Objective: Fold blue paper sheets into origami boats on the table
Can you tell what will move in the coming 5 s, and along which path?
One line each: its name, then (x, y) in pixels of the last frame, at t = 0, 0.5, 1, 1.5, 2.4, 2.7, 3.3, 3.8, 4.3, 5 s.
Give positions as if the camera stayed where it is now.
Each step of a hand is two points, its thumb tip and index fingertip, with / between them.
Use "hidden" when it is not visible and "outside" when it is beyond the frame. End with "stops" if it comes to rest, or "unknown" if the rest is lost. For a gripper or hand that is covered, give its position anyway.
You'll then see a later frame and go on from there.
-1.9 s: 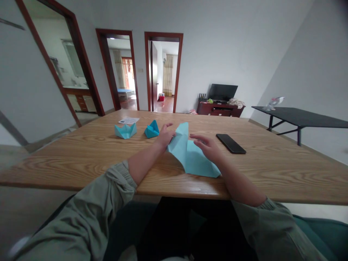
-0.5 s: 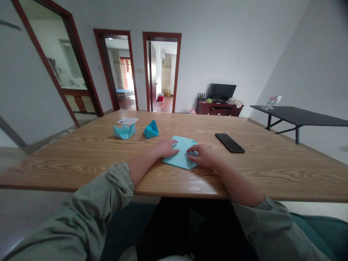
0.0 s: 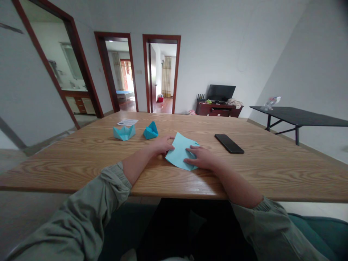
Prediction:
light blue origami paper sheet: (182, 152) (183, 158) (192, 151) (186, 148) (183, 154) (188, 153) (181, 152) (176, 152) stops
left hand: (175, 149)/(176, 138) (172, 146)/(180, 145) (186, 164)/(187, 156) (184, 160)/(186, 152) (184, 165)/(188, 159) (180, 161)/(184, 157) (177, 153)/(173, 137) (175, 149)/(170, 136) (173, 149)/(167, 138) (175, 152)/(177, 147)
right hand: (185, 161)/(186, 150) (192, 146)/(194, 141) (203, 140)/(203, 140) (204, 155)/(197, 149) (179, 144)/(181, 143) (193, 145)/(197, 140) (187, 152)/(183, 144) (180, 159)/(180, 146) (181, 162)/(179, 148) (182, 161)/(179, 149)

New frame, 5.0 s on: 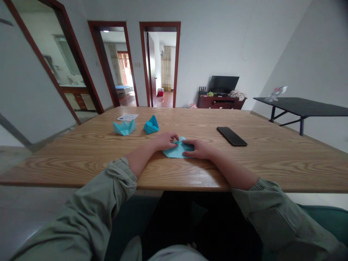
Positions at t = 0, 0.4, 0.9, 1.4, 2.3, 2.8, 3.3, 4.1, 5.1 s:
light blue origami paper sheet: (179, 149) (183, 149) (186, 149) (184, 148) (186, 148) (186, 148) (186, 148) (184, 146) (184, 143)
left hand: (177, 146)/(179, 141) (185, 161)/(189, 150) (181, 151)/(184, 150) (174, 151)/(172, 145) (170, 147)/(174, 144) (168, 147)/(175, 144) (168, 145)/(174, 141) (173, 149)/(167, 148) (170, 149)/(168, 145)
right hand: (184, 155)/(181, 143) (187, 157)/(181, 145) (194, 149)/(191, 148) (196, 147)/(194, 144) (201, 148)/(199, 146) (202, 146)/(204, 146) (204, 146)/(201, 144) (196, 150)/(197, 146) (198, 142)/(200, 145)

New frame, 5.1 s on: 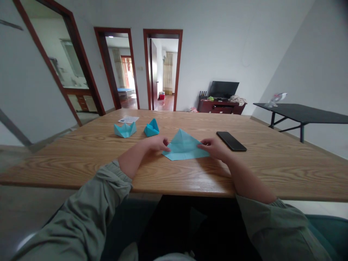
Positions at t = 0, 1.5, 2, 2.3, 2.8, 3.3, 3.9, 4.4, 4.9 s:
light blue origami paper sheet: (183, 146) (186, 136) (181, 146) (181, 147) (182, 147) (182, 147) (183, 147) (184, 147) (182, 144)
left hand: (169, 152)/(167, 148) (182, 136)/(184, 134) (168, 154)/(170, 147) (165, 153)/(165, 152) (166, 151)/(168, 151) (168, 154)/(169, 152) (168, 154)/(170, 150) (169, 151)/(170, 149) (170, 144)/(170, 146)
right hand: (197, 146)/(199, 149) (189, 149)/(186, 137) (200, 154)/(192, 150) (201, 154)/(195, 146) (201, 152)/(198, 151) (200, 155)/(197, 150) (202, 156)/(198, 151) (200, 154)/(198, 151) (199, 154)/(198, 151)

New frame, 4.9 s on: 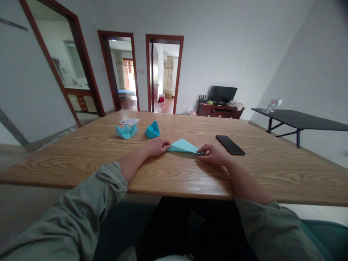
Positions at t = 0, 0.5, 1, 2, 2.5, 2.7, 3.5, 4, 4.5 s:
light blue origami paper sheet: (183, 146) (183, 149) (181, 146) (195, 133) (183, 123) (183, 123) (181, 129) (185, 129) (182, 145)
left hand: (170, 146)/(170, 148) (171, 148)/(176, 144) (177, 152)/(174, 152) (173, 147)/(171, 143) (185, 127)/(187, 128) (185, 128)/(187, 130) (180, 131)/(180, 126) (182, 134)/(183, 127) (172, 141)/(178, 138)
right hand: (199, 157)/(198, 154) (197, 149)/(195, 146) (181, 158)/(179, 148) (200, 137)/(199, 133) (182, 135)/(181, 125) (183, 135)/(183, 124) (180, 139)/(187, 122) unknown

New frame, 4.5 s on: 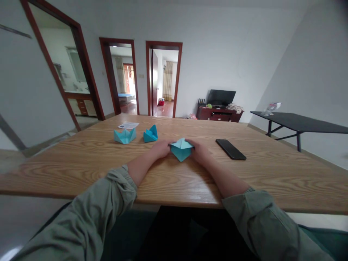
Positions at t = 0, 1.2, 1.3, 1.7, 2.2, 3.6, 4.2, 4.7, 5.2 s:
light blue origami paper sheet: (182, 149) (177, 157) (177, 157) (179, 147) (184, 147) (179, 147) (178, 140) (184, 135) (183, 143)
left hand: (171, 145)/(178, 142) (175, 156)/(174, 149) (174, 157)/(173, 148) (180, 144)/(178, 135) (183, 155)/(188, 149) unknown
right hand: (192, 148)/(185, 139) (181, 157)/(179, 153) (180, 158)/(179, 153) (181, 151)/(178, 142) (188, 146)/(185, 143) (184, 151)/(183, 150) (182, 148)/(180, 136) (183, 145)/(182, 135) (185, 147)/(185, 134)

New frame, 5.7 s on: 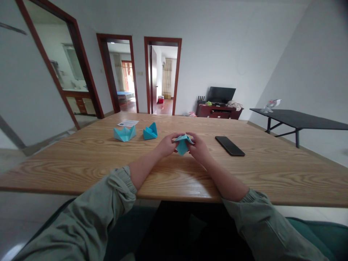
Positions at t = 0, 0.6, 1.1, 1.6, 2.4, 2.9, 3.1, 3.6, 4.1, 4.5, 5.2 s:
light blue origami paper sheet: (183, 143) (183, 141) (182, 143) (183, 147) (182, 152) (182, 151) (182, 152) (174, 131) stops
left hand: (181, 143)/(185, 134) (177, 143)/(182, 131) (183, 143)/(181, 135) (184, 149)/(183, 146) (172, 149)/(175, 149) (173, 148)/(174, 144) (171, 150)/(173, 147) (171, 132)/(170, 129) (177, 156)/(177, 156) (166, 138)/(169, 133) (117, 131)/(115, 131)
right hand: (186, 142)/(185, 134) (192, 143)/(185, 134) (188, 145)/(183, 135) (185, 147)/(185, 147) (192, 148)/(190, 147) (193, 144)/(193, 136) (198, 139)/(198, 133) (197, 144)/(197, 139) (197, 151)/(195, 151) stops

